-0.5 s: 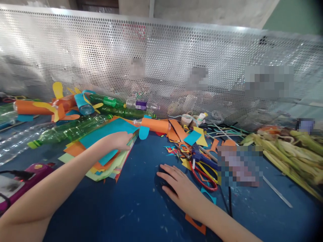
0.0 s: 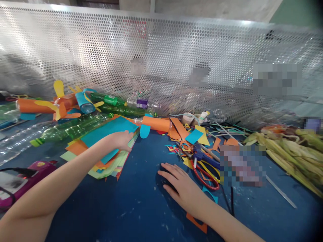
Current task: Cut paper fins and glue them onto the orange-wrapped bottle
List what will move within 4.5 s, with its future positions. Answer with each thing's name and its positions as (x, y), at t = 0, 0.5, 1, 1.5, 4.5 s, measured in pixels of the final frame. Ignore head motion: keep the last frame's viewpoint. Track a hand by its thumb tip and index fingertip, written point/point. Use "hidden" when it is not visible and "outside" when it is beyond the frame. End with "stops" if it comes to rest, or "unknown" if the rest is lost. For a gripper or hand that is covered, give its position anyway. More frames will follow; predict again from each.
left hand: (131, 152)/(133, 140) (129, 145)/(135, 141) (127, 144)/(131, 143) unknown

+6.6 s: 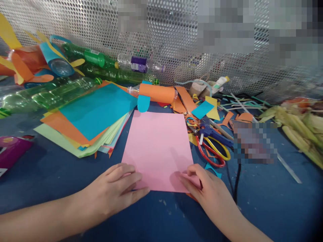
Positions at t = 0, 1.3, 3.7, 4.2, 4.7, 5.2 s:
right hand: (182, 177)/(186, 177) (176, 205)/(160, 214) (195, 185)/(193, 185) (155, 193)/(158, 178) (197, 195)/(197, 180) (201, 199)/(201, 179)

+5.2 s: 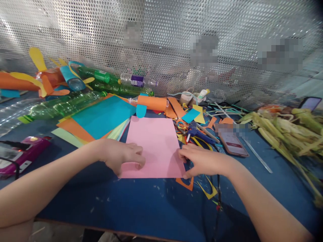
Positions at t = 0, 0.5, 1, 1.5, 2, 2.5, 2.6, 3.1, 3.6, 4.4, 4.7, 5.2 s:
pink paper sheet: (153, 147) (152, 145) (168, 133) (173, 126) (154, 145) (142, 141) (142, 141) (145, 139) (145, 112) (137, 112) (137, 112) (133, 114)
dark blue glue gun: (198, 133) (198, 133) (198, 133) (198, 133) (198, 133) (198, 133) (198, 133) (198, 133) (198, 133) (198, 130) (205, 131) (212, 122)
left hand: (120, 172)/(138, 171) (136, 176)/(143, 160) (128, 99)/(147, 120) (148, 103)/(152, 103) (166, 133)/(167, 132) (171, 166)/(173, 141) (171, 167)/(173, 142) (182, 194)/(188, 183) (168, 137)/(174, 131) (157, 128)/(154, 120) (158, 128)/(155, 121) (157, 128)/(156, 125)
right hand: (185, 178)/(186, 165) (161, 175)/(156, 157) (204, 146)/(199, 145) (206, 117)/(203, 120) (182, 135)/(180, 133) (179, 134)/(178, 132) (179, 134)/(178, 130) (185, 129)/(182, 122) (187, 126)/(187, 120) (205, 137)/(201, 130) (214, 139)/(207, 134) (212, 132)/(206, 126)

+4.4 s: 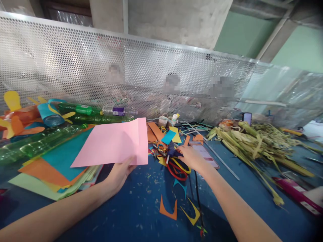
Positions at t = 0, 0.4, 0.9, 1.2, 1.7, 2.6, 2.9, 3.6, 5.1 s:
pink paper sheet: (116, 143) (116, 143) (112, 146) (112, 143) (101, 139) (99, 130) (101, 121) (106, 122) (105, 126)
red and yellow scissors: (176, 166) (176, 166) (176, 166) (176, 166) (170, 168) (157, 161) (156, 164) stops
left hand: (135, 156)/(134, 148) (136, 156)/(134, 149) (136, 156)/(135, 153) (134, 155)/(132, 149) (131, 152)/(130, 145) (131, 140)/(131, 140) (135, 130)/(136, 140) (141, 134)/(142, 146) (143, 137)/(145, 149)
right hand: (180, 157)/(176, 151) (187, 157)/(182, 154) (185, 151)/(180, 147) (178, 156)/(179, 156) (168, 166)/(170, 166) (159, 154)/(149, 165) (154, 164)/(148, 172) (151, 168)/(145, 171) (153, 166)/(151, 179)

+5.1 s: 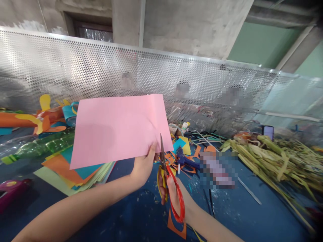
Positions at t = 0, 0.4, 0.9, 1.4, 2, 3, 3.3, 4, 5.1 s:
pink paper sheet: (121, 130) (122, 130) (122, 131) (121, 130) (130, 135) (132, 133) (132, 134) (134, 134) (132, 135)
red and yellow scissors: (167, 173) (166, 174) (166, 174) (166, 173) (173, 168) (176, 165) stops
left hand: (156, 144)/(156, 156) (156, 144)/(157, 156) (156, 144)/(157, 157) (156, 144)/(156, 157) (156, 146)/(157, 158) (158, 149)/(158, 162) (160, 151)/(159, 164) (161, 150)/(162, 165) (162, 152)/(162, 168)
right hand: (164, 175)/(161, 189) (165, 174)/(161, 187) (164, 175)/(161, 187) (163, 174)/(160, 186) (171, 165)/(163, 178) (173, 163)/(165, 171) (173, 163)/(164, 166) stops

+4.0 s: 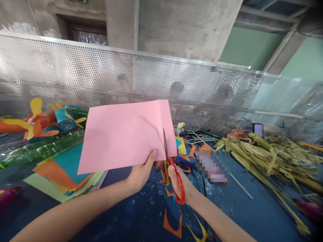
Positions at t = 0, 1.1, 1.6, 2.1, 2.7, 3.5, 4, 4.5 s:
pink paper sheet: (128, 136) (126, 137) (125, 138) (125, 138) (132, 139) (132, 141) stops
left hand: (155, 151)/(156, 165) (155, 152)/(156, 168) (155, 152)/(156, 167) (155, 151)/(156, 167) (158, 154)/(159, 169) (160, 158)/(160, 175) (160, 159)/(160, 177) (160, 160)/(160, 178)
right hand: (167, 163)/(159, 168) (166, 165)/(158, 168) (165, 165)/(162, 175) unknown

